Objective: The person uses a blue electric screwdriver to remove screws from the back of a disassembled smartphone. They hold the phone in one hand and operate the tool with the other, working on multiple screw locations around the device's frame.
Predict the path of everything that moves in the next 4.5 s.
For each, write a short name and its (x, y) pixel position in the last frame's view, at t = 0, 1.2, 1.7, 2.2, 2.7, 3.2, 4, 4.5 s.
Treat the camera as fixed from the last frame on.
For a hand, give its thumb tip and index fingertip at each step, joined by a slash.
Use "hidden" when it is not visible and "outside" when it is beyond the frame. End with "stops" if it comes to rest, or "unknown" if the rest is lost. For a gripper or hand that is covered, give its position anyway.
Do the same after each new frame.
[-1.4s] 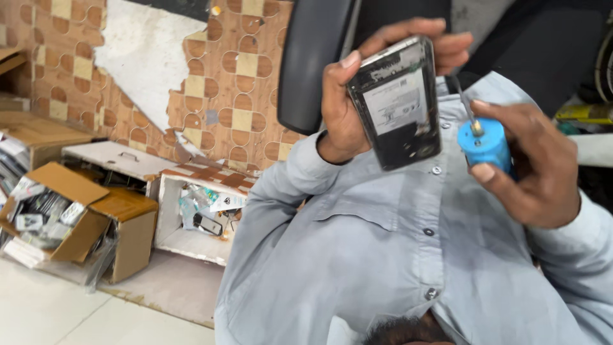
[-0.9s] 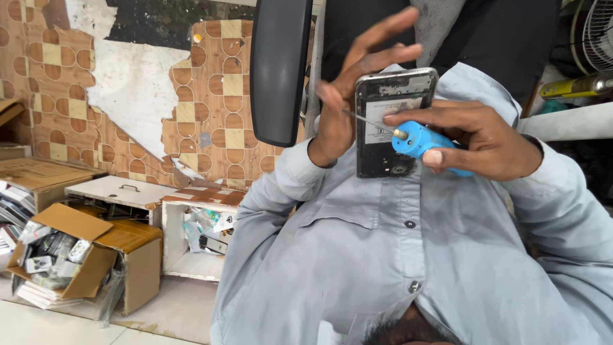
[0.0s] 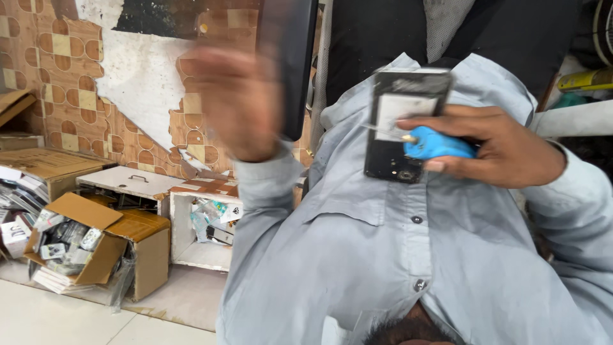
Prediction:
smartphone with exposed battery: (404, 123) (421, 109) (409, 113) (402, 114) (330, 91) (331, 93) (341, 99) (377, 97)
blue electric screwdriver: (437, 146) (459, 138) (448, 136) (476, 141) (423, 164) (421, 166) (416, 166) (425, 162)
left hand: (183, 55)/outside (265, 25)/(259, 31) (332, 53)/(415, 38) (356, 50)/(423, 42) (235, 111)/(279, 52) (233, 115)/(273, 54) (250, 128)/(287, 68) (259, 74)/(340, 61)
right hand: (432, 163)/(407, 121) (450, 156)/(428, 115) (439, 156)/(416, 113) (465, 161)/(473, 93) (418, 179)/(414, 125) (418, 179)/(412, 130) (413, 181)/(405, 130) (413, 170)/(407, 117)

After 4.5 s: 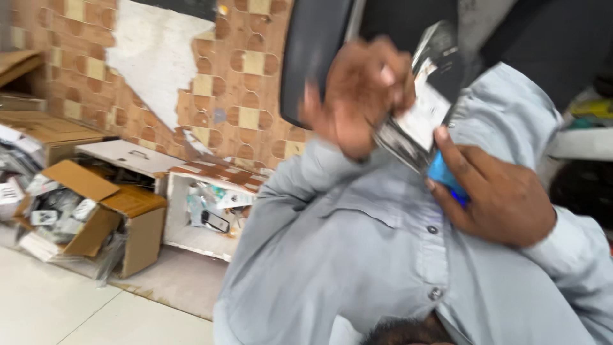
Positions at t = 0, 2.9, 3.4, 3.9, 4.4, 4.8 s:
smartphone with exposed battery: (424, 105) (497, 67) (408, 120) (377, 131) (389, 139) (397, 145)
blue electric screwdriver: (447, 176) (548, 123) (499, 179) (442, 199) (436, 200) (433, 202)
left hand: (305, 67)/(392, 65) (426, 76)/outside (339, 69)/(415, 51) (275, 128)/(335, 68) (289, 146)/(338, 90) (300, 153)/(350, 100)
right hand: (433, 182)/(436, 129) (546, 90)/(560, 83) (488, 176)/(496, 135) (433, 211)/(440, 162) (429, 212)/(440, 163) (425, 216)/(435, 165)

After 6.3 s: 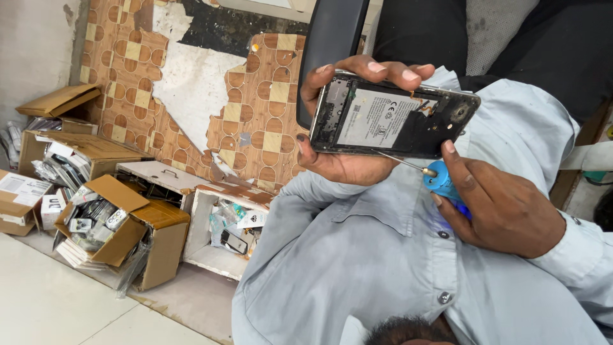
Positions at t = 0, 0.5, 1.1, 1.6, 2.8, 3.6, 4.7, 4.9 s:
smartphone with exposed battery: (395, 119) (400, 119) (404, 122) (400, 122) (405, 122) (407, 123) stops
left hand: (296, 146)/(322, 77) (304, 149)/(337, 83) (310, 151)/(340, 79) (307, 160)/(336, 86) (314, 149)/(351, 82) (321, 147)/(360, 83) (323, 153)/(360, 93) (325, 155)/(354, 88)
right hand: (439, 201)/(446, 143) (437, 202)/(441, 146) (436, 205)/(438, 150) (438, 203)/(444, 145) (438, 204)/(442, 152) (438, 203)/(443, 151) (435, 202)/(440, 154) (433, 202)/(436, 157)

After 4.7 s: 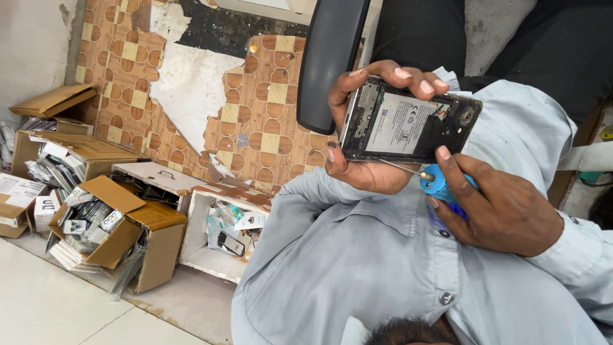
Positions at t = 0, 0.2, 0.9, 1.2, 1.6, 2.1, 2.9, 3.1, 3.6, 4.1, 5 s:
smartphone with exposed battery: (409, 123) (410, 125) (414, 127) (419, 129) (419, 124) (400, 121) (408, 120) (412, 124) (401, 117) (400, 114) (397, 115)
left hand: (324, 150)/(363, 90) (326, 153)/(358, 84) (329, 155)/(364, 88) (336, 157)/(372, 92) (332, 149)/(371, 81) (309, 154)/(342, 83) (321, 131)/(380, 73) (326, 131)/(391, 70) (307, 139)/(351, 70) (311, 133)/(360, 73) (315, 158)/(334, 87)

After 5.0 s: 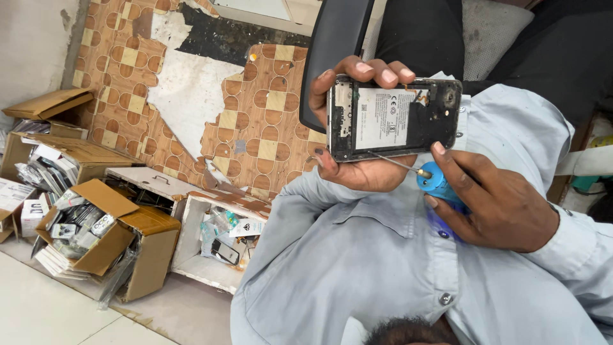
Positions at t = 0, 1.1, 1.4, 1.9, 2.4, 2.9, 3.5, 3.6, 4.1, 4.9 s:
smartphone with exposed battery: (394, 118) (426, 125) (433, 130) (444, 151) (459, 161) (462, 163) (470, 170) (469, 170) (471, 171) (471, 175)
blue electric screwdriver: (442, 185) (440, 193) (522, 151) (559, 133) outside outside outside outside outside outside
left hand: (314, 159)/(333, 90) (342, 136)/(407, 75) (397, 58)/(477, 69) (458, 68)/(527, 98) (507, 66)/(585, 132) (511, 64)/(587, 147) (544, 76)/(595, 159) (541, 75)/(595, 155) (546, 84)/(595, 162) (550, 91)/(595, 168)
right hand: (432, 202)/(436, 148) (434, 214)/(434, 158) (505, 164)/(528, 115) (549, 148)/(548, 98) outside/(586, 73) outside outside outside outside outside

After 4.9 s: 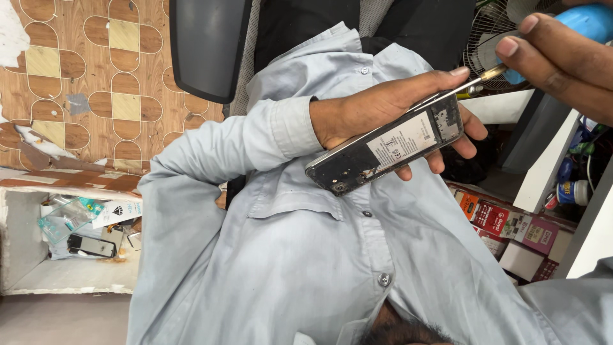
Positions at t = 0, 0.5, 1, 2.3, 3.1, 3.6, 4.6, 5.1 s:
smartphone with exposed battery: (388, 147) (389, 147) (389, 146) (389, 145) (389, 143) (386, 144) (371, 120) (371, 127)
blue electric screwdriver: (565, 34) (563, 39) (558, 37) (539, 50) (528, 57) (507, 71) (469, 91) (476, 91)
left hand: (467, 66)/(480, 137) (468, 69)/(482, 138) (468, 59)/(482, 136) (446, 34)/(477, 133) (446, 33)/(470, 132) (434, 33)/(463, 116) (348, 25)/(432, 48) (364, 32)/(433, 65)
right hand: (538, 76)/(506, 59) (533, 71)/(501, 56) (531, 60)/(499, 53) (503, 85)/(466, 66) (502, 75)/(459, 68) (472, 113)/(438, 89) (454, 105)/(469, 49) (464, 104)/(474, 53)

